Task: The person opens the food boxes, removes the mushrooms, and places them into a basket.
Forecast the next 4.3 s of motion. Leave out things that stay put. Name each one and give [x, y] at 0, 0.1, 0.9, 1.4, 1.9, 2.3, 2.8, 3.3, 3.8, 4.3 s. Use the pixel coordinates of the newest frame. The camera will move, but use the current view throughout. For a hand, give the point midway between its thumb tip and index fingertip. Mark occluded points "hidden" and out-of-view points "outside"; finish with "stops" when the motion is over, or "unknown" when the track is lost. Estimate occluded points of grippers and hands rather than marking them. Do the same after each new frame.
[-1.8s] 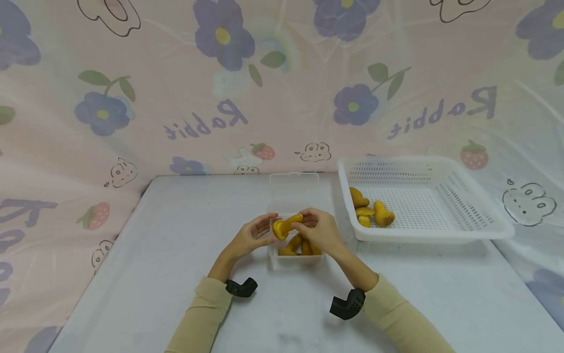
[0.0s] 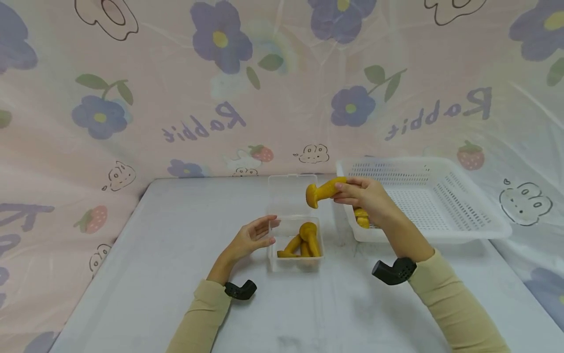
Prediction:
yellow-brown mushroom: [324, 191] [327, 187] [355, 169] [369, 165] [371, 166] [372, 171] [374, 181] [377, 189] stops
right hand: [339, 184] [342, 181] [370, 166] [385, 161] [387, 160] [388, 166] [388, 175] [393, 178] [384, 173] [369, 177]

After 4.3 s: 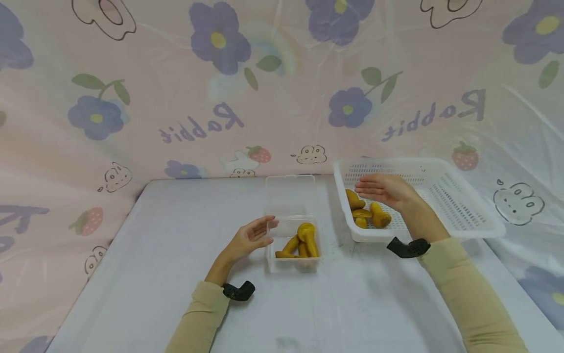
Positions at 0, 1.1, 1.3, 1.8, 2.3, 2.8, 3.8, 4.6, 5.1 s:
yellow-brown mushroom: [308, 238] [308, 238] [308, 238] [307, 241] [288, 239] [292, 240] [285, 237] [291, 226] [308, 213]
right hand: [366, 178] [321, 215] [315, 221] [304, 228] [293, 233] [292, 239] [289, 236] [296, 225] [314, 212]

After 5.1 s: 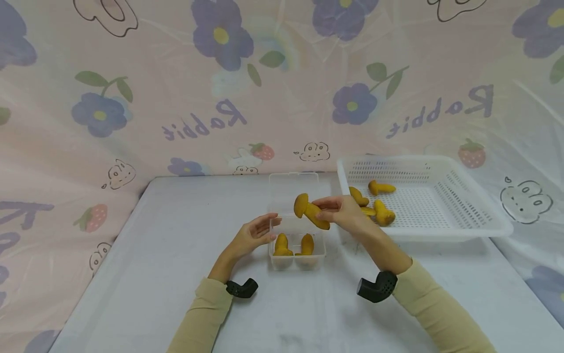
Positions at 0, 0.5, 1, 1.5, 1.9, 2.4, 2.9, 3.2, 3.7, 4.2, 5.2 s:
yellow-brown mushroom: [311, 211] [326, 203] [345, 199] [368, 196] [388, 199] [408, 214] [407, 224] stops
right hand: [317, 210] [333, 202] [351, 197] [375, 193] [396, 197] [416, 212] [416, 219] [415, 213] [398, 205] [378, 201] [335, 206]

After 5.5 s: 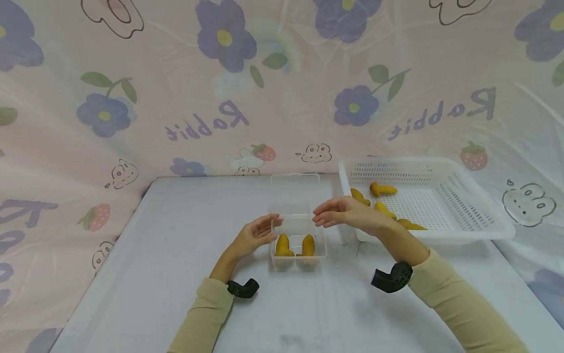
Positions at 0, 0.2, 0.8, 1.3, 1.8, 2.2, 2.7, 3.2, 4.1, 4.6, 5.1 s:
yellow-brown mushroom: [283, 246] [283, 246] [283, 246] [282, 248] [282, 250] [283, 252] [282, 250] [285, 247] [295, 231] [303, 220] [321, 207]
right hand: [320, 216] [309, 223] [292, 237] [286, 246] [287, 253] [288, 255] [288, 251] [291, 246] [302, 231] [308, 222] [328, 210]

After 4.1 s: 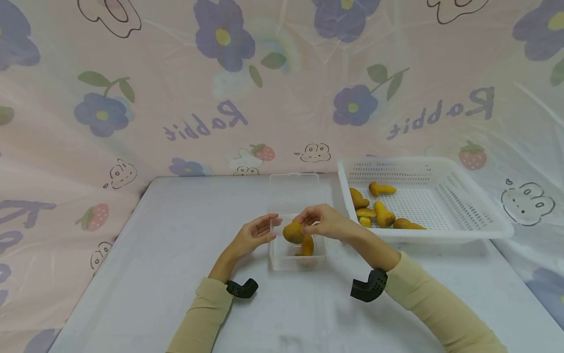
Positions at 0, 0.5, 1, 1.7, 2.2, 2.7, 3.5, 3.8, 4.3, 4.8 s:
yellow-brown mushroom: [294, 231] [302, 220] [319, 207] [349, 197] [370, 191] [383, 189] [399, 183] [400, 188] [398, 200] [400, 200]
right hand: [301, 231] [307, 222] [327, 210] [357, 196] [378, 191] [391, 187] [404, 180] [404, 184] [407, 189] [408, 189]

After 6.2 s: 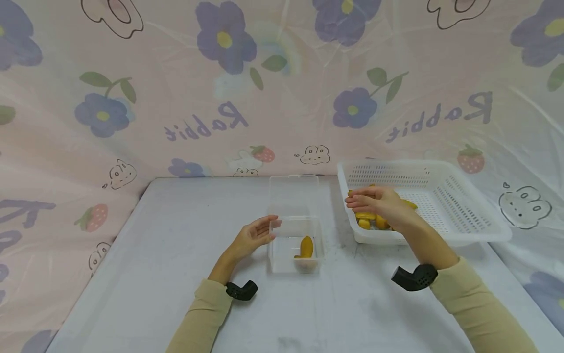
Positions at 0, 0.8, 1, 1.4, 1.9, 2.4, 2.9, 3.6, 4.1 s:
yellow-brown mushroom: [306, 247] [306, 247] [306, 247] [304, 253] [291, 251] [290, 249] [290, 251] [295, 241] [302, 234]
right hand: [355, 197] [306, 225] [299, 231] [291, 240] [286, 232] [288, 241] [289, 250] [300, 237] [310, 230]

